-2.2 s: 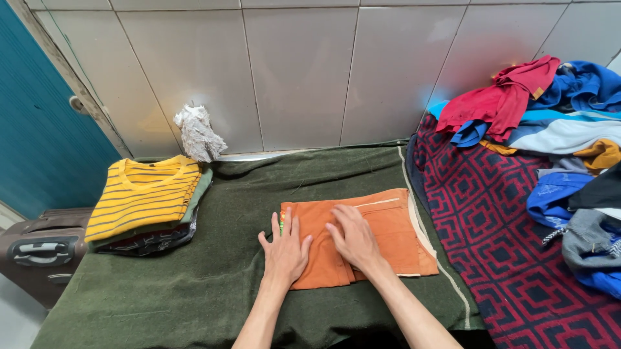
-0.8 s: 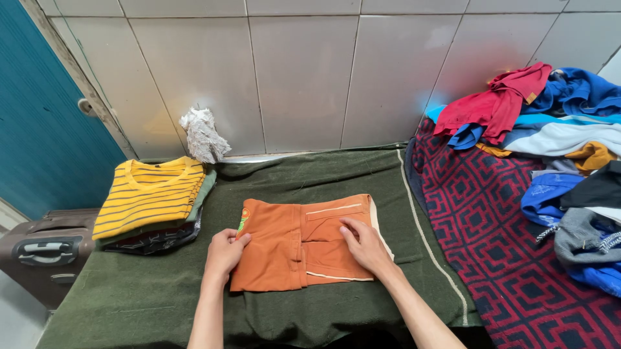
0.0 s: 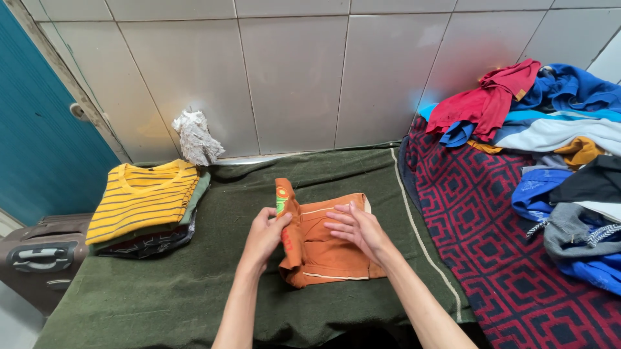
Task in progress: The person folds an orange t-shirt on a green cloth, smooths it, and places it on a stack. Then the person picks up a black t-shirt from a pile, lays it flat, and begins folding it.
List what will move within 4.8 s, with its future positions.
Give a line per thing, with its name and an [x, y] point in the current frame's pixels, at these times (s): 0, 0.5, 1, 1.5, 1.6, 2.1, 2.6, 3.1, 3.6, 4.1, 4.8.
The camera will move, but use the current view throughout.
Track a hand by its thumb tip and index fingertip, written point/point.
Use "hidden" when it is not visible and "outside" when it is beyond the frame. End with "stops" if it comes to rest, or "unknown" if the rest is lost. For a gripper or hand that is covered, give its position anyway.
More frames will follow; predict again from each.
orange t-shirt: [323, 240] [335, 240] [340, 234] [343, 234] [344, 235] [343, 236] [341, 237] [342, 238] [346, 237] [349, 230] [379, 224]
left hand: [288, 217]/[285, 216] [326, 218]/[322, 220] [325, 228]/[323, 213] [337, 241]/[325, 221] [338, 242]/[326, 221] [339, 237]/[327, 216] [344, 238]/[325, 215] [322, 239]/[301, 215] [338, 229]/[330, 225] [346, 227]/[346, 208] [359, 265]/[390, 231]
right hand: [351, 201]/[333, 207] [354, 195]/[329, 208] [349, 216]/[346, 203] [364, 219]/[360, 208] [366, 220]/[364, 209] [359, 222]/[355, 205] [348, 229]/[355, 210] [348, 230]/[356, 209] [353, 219]/[359, 207] [389, 178]/[369, 209] [378, 208]/[378, 213]

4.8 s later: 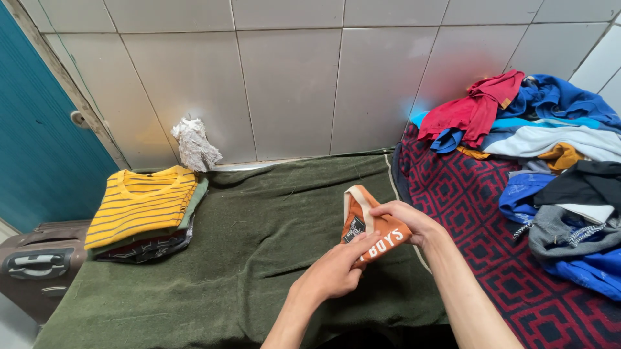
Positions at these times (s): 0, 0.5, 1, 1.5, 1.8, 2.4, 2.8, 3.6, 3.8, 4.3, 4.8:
orange t-shirt: [371, 228] [358, 229] [337, 234] [319, 258] [318, 258] [314, 259] stops
left hand: [351, 267]/[380, 235] [308, 223]/[303, 223] [296, 233]/[299, 241] [279, 254]/[266, 242] [277, 255]/[270, 261] [266, 255]/[262, 260] [261, 259]/[265, 258] [304, 263]/[285, 243] [309, 263]/[281, 241] [302, 259]/[275, 240] [275, 260]/[256, 249]
right hand: [370, 213]/[370, 217] [373, 193]/[367, 195] [365, 204]/[355, 203] [349, 236]/[345, 231] [353, 239]/[353, 242] [349, 241]/[349, 250] [351, 241]/[350, 249] [327, 246]/[333, 228] [318, 254]/[333, 229] [316, 255]/[337, 227] [341, 246]/[356, 233]

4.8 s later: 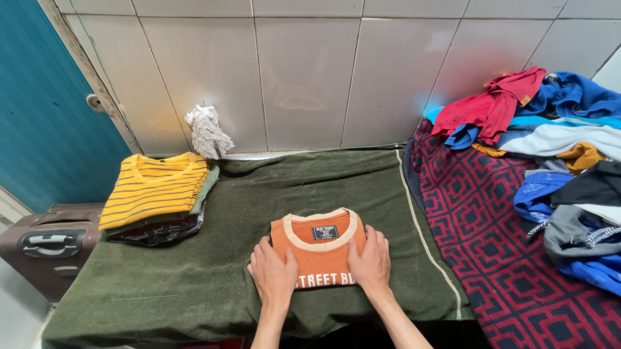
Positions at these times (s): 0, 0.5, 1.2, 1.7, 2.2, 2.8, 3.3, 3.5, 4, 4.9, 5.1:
orange t-shirt: [322, 250] [323, 251] [323, 251] [321, 252] [302, 242] [249, 227] [202, 209] [183, 197] [150, 176] [150, 188] [152, 186]
left hand: [287, 251]/[267, 239] [287, 249]/[278, 248] [287, 247]/[283, 246] [285, 251]/[284, 233] [273, 250]/[256, 220] [217, 239]/[208, 212] [163, 219]/[155, 195] [140, 212]/[134, 183] [111, 194]/[106, 163] [119, 202]/[115, 179] [121, 204]/[113, 183]
right hand: [352, 240]/[367, 227] [352, 239]/[361, 242] [358, 238]/[364, 229] [358, 241]/[357, 222] [337, 232]/[337, 209] [285, 220]/[287, 191] [241, 203]/[235, 178] [223, 192]/[219, 166] [187, 173]/[188, 148] [176, 183]/[181, 160] [172, 182]/[185, 160]

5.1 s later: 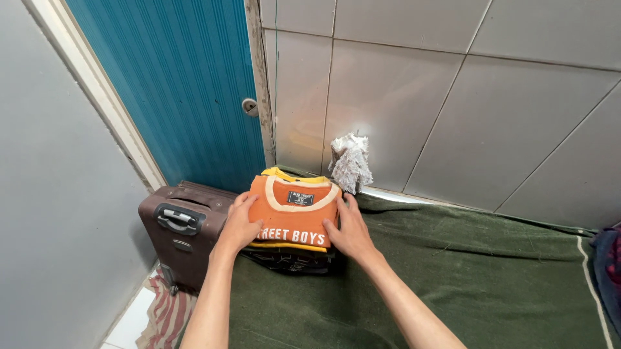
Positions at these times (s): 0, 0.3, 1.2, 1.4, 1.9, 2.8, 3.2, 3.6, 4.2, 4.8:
left hand: [262, 223]/[257, 198] [276, 206]/[268, 192] [286, 218]/[275, 207] [296, 227]/[283, 214] [324, 255]/[304, 233] [395, 306]/[367, 272] [431, 330]/[401, 292] [448, 344]/[433, 303] outside/[484, 318] outside/[563, 331]
right hand: [322, 222]/[336, 197] [305, 213]/[323, 192] [332, 229]/[338, 216] [342, 237]/[350, 223] [369, 257]/[377, 237] [438, 307]/[448, 283] [482, 335]/[491, 308] outside/[528, 325] outside outside

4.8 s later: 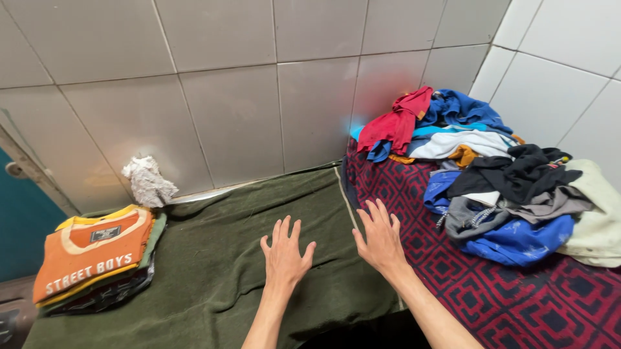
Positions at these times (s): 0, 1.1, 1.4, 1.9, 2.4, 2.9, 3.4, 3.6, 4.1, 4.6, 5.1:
black t-shirt: [512, 174] [512, 174] [512, 174] [512, 174] [512, 174] [512, 170] [515, 172] [515, 173] [511, 180] [504, 188] [489, 194]
left hand: [313, 243]/[297, 222] [408, 211]/[394, 186] [440, 207]/[427, 180] [487, 204]/[475, 176] [499, 207]/[492, 182] [494, 207]/[487, 181] [505, 202]/[496, 169] [509, 203]/[502, 169] [498, 198]/[506, 180] [494, 193]/[502, 181] [479, 175]/[483, 173]
right hand: [355, 231]/[359, 211] [453, 202]/[463, 181] [490, 197]/[502, 179] [532, 197]/[547, 180] [519, 191]/[533, 173] [519, 185]/[525, 183] [540, 176]/[539, 178] [535, 175]/[535, 177] [524, 182]/[521, 183] [543, 178]/[534, 175] [528, 210]/[551, 183]

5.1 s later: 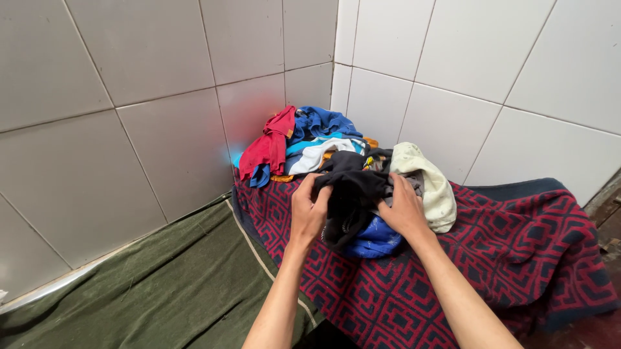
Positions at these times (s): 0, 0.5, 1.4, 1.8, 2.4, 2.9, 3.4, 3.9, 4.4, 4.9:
black t-shirt: [349, 194] [329, 199] [278, 223] [250, 231] [218, 267] [194, 303] [182, 336] [170, 339] [169, 332] [168, 335]
left hand: [328, 184]/[331, 182] [286, 196]/[290, 205] [215, 219]/[222, 226] [180, 234]/[190, 229] [131, 277]/[135, 265] [96, 306]/[98, 299] [104, 330]/[96, 341] [87, 337]/[90, 326] outside outside
right hand: [380, 200]/[390, 172] [366, 200]/[367, 174] [333, 194]/[328, 187] [311, 197]/[306, 191] [270, 228]/[265, 221] [242, 253]/[241, 251] [227, 280]/[227, 275] [209, 335]/[213, 332] [224, 266]/[225, 259] [203, 295]/[205, 256]

